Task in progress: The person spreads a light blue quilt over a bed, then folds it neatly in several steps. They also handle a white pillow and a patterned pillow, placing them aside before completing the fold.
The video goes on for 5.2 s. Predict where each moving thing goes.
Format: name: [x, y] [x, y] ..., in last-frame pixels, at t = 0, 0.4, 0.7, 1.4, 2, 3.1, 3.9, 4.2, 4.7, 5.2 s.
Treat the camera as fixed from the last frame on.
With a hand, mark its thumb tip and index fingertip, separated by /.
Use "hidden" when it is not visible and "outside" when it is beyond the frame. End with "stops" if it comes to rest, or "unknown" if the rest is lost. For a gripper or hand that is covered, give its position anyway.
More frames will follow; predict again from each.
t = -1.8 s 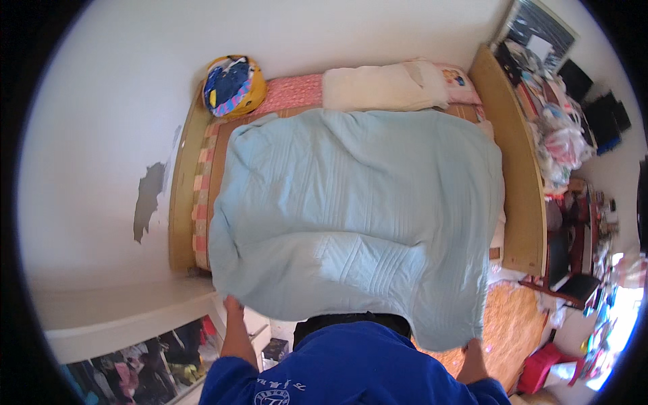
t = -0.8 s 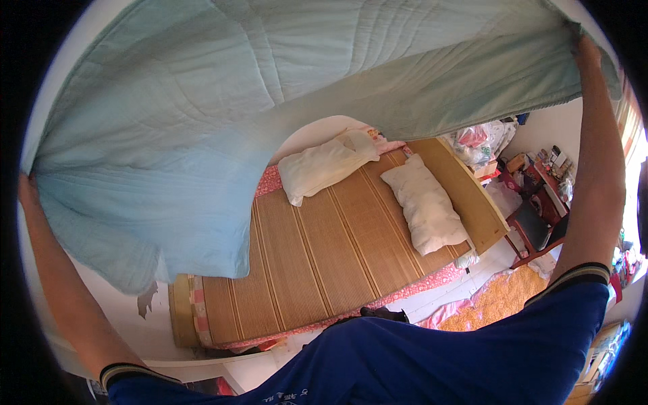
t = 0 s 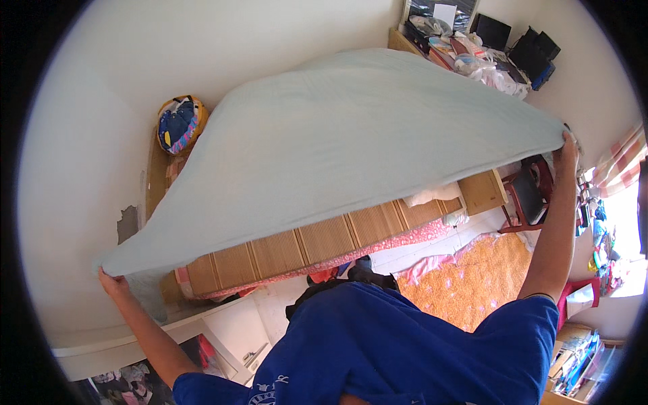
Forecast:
light blue quilt: [334, 147] [340, 156] [341, 172] [347, 198] [342, 211] [339, 168] [353, 187] [329, 194] [312, 194] [257, 199]
left hand: [98, 265]/[103, 261] [145, 266]/[149, 263] [174, 278]/[176, 275] [182, 314]/[179, 309] [190, 342]/[188, 340] [155, 230]/[147, 227] [304, 241]/[303, 245] [338, 245]/[330, 248] [278, 282]/[277, 285] [189, 255]/[189, 256]
right hand: [563, 130]/[560, 128] [536, 172]/[534, 172] [511, 195]/[509, 195] [523, 248]/[521, 248] [527, 282]/[525, 281] [428, 118]/[426, 118] [483, 198]/[485, 194] [508, 189]/[512, 191] [439, 196]/[438, 193] [261, 252]/[265, 249]

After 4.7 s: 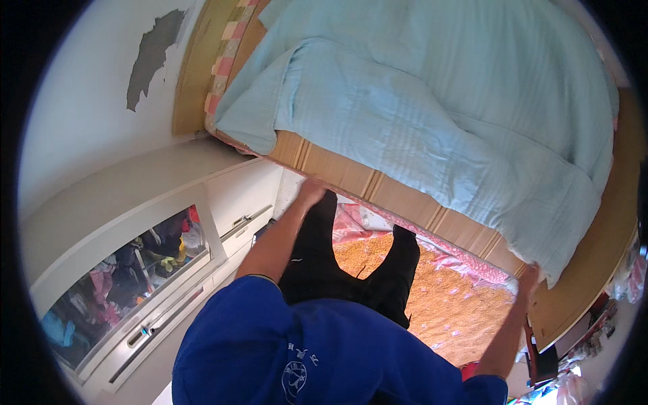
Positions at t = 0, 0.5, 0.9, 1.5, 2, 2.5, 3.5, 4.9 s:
light blue quilt: [435, 111] [370, 75] [348, 78] [358, 66] [360, 66] [344, 69] [341, 49] [422, 121]
left hand: [320, 187]/[318, 187] [234, 87]/[233, 87] [268, 83]/[271, 84] [294, 59]/[302, 62] [274, 42]/[284, 42] [232, 59]/[228, 57] [174, 125]/[180, 122] [337, 60]/[332, 56]
right hand: [527, 265]/[529, 260] [326, 149]/[333, 145] [290, 134]/[302, 134] [290, 131]/[300, 134] [315, 137]/[319, 138] [290, 121]/[295, 122] [201, 24]/[205, 20] [493, 139]/[499, 135]

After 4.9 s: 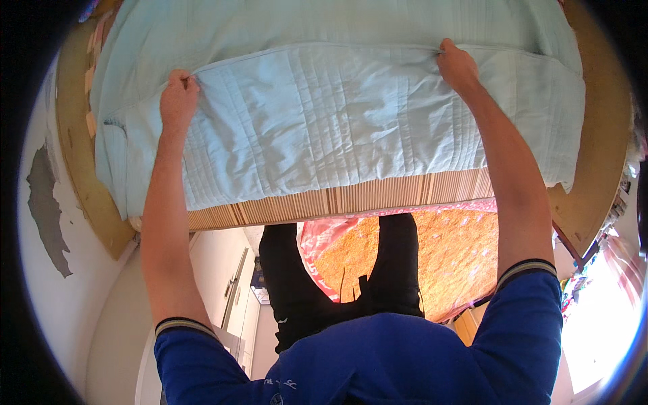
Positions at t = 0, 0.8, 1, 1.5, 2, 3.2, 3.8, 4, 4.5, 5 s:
light blue quilt: [339, 81] [365, 62] [403, 67] [426, 69] [382, 51] [450, 21] [492, 37] [475, 32] [486, 29] [471, 2]
left hand: [190, 77]/[184, 77] [300, 171]/[304, 145] [290, 156]/[295, 138] [252, 194]/[255, 183] [278, 186]/[281, 178] [400, 180]/[391, 164] [433, 109]/[427, 95] [473, 58]/[466, 44] [477, 31]/[466, 18] [477, 65]/[465, 55]
right hand: [442, 54]/[445, 47] [519, 176]/[520, 175] [551, 178]/[550, 186] [572, 195]/[571, 197] [559, 208]/[558, 212] [576, 150]/[582, 143] [585, 133]/[587, 125] [572, 105]/[572, 100] [583, 87]/[586, 79] [615, 129]/[621, 135]

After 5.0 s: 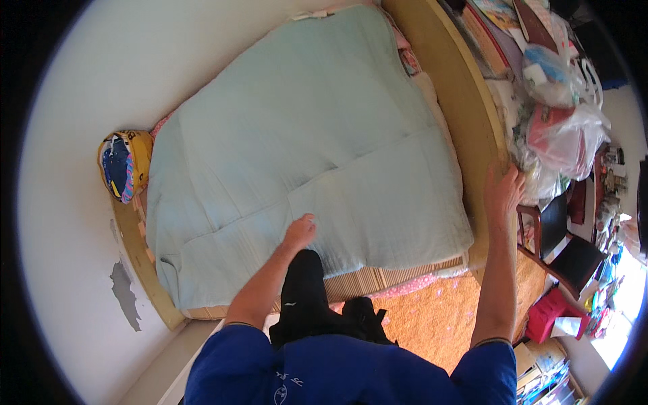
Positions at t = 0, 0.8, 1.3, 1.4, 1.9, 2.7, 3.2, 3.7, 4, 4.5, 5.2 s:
light blue quilt: [304, 167] [326, 148] [309, 148] [311, 153] [320, 170] [351, 194] [313, 222] [309, 223] [309, 218] [306, 221] [316, 220]
left hand: [313, 220]/[311, 212] [262, 62]/[257, 61] [271, 107]/[270, 102] [276, 108]/[273, 97] [286, 117]/[286, 102] [374, 225]/[387, 207] [335, 260]/[332, 246] [273, 248]/[266, 239] [265, 241]/[262, 234] [243, 294]/[241, 290] [211, 271]/[208, 266]
right hand: [493, 170]/[512, 164] [504, 178]/[525, 168] [502, 179]/[521, 169] [502, 179]/[521, 169] [500, 175]/[520, 165] [490, 165]/[507, 156] [491, 155]/[505, 152] [405, 177]/[412, 156] [390, 156]/[395, 144] [385, 153]/[392, 139] [490, 197]/[480, 198]

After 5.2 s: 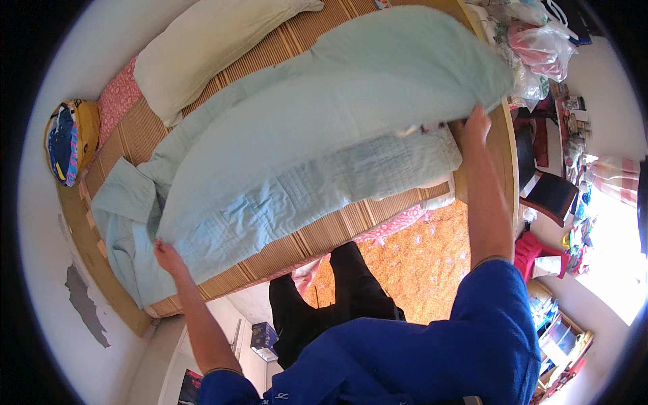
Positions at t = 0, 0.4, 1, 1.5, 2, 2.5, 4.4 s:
light blue quilt: [294, 147] [301, 160] [292, 166] [273, 170] [263, 190] [209, 209] [171, 228]
left hand: [169, 236]/[165, 231] [202, 254]/[199, 251] [209, 256]/[206, 253] [243, 255]/[235, 251] [220, 275]/[214, 271] [170, 285]/[167, 284] [148, 291]/[150, 295]
right hand: [483, 107]/[473, 111] [452, 160]/[448, 164] [457, 163]/[453, 165] [464, 163]/[459, 165] [501, 164]/[505, 170] [264, 212]/[263, 205] [173, 251]/[165, 242]

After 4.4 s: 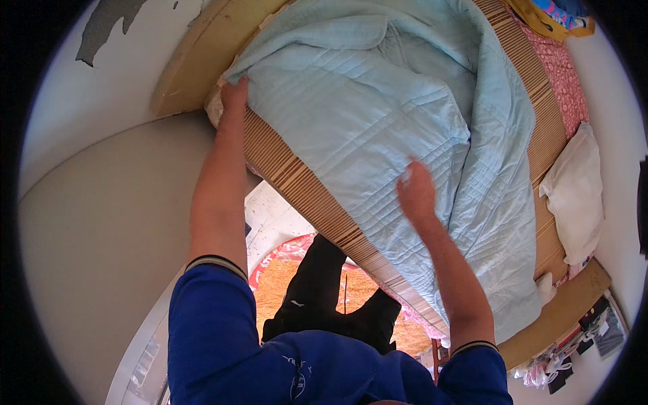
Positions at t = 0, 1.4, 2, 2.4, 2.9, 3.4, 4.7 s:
light blue quilt: [405, 137] [394, 141] [400, 154] [407, 164] [417, 185] [418, 186] [401, 170]
left hand: [242, 78]/[230, 78] [310, 15]/[302, 8] [302, 8]/[294, 1] [334, 29]/[329, 7] [362, 91]/[357, 62] [433, 160]/[440, 121] [220, 120]/[216, 118]
right hand: [401, 180]/[411, 158] [424, 151]/[432, 140] [421, 154]/[429, 142] [467, 172]/[484, 163] [432, 188]/[444, 167] [370, 241]/[374, 219] [381, 255]/[383, 248]

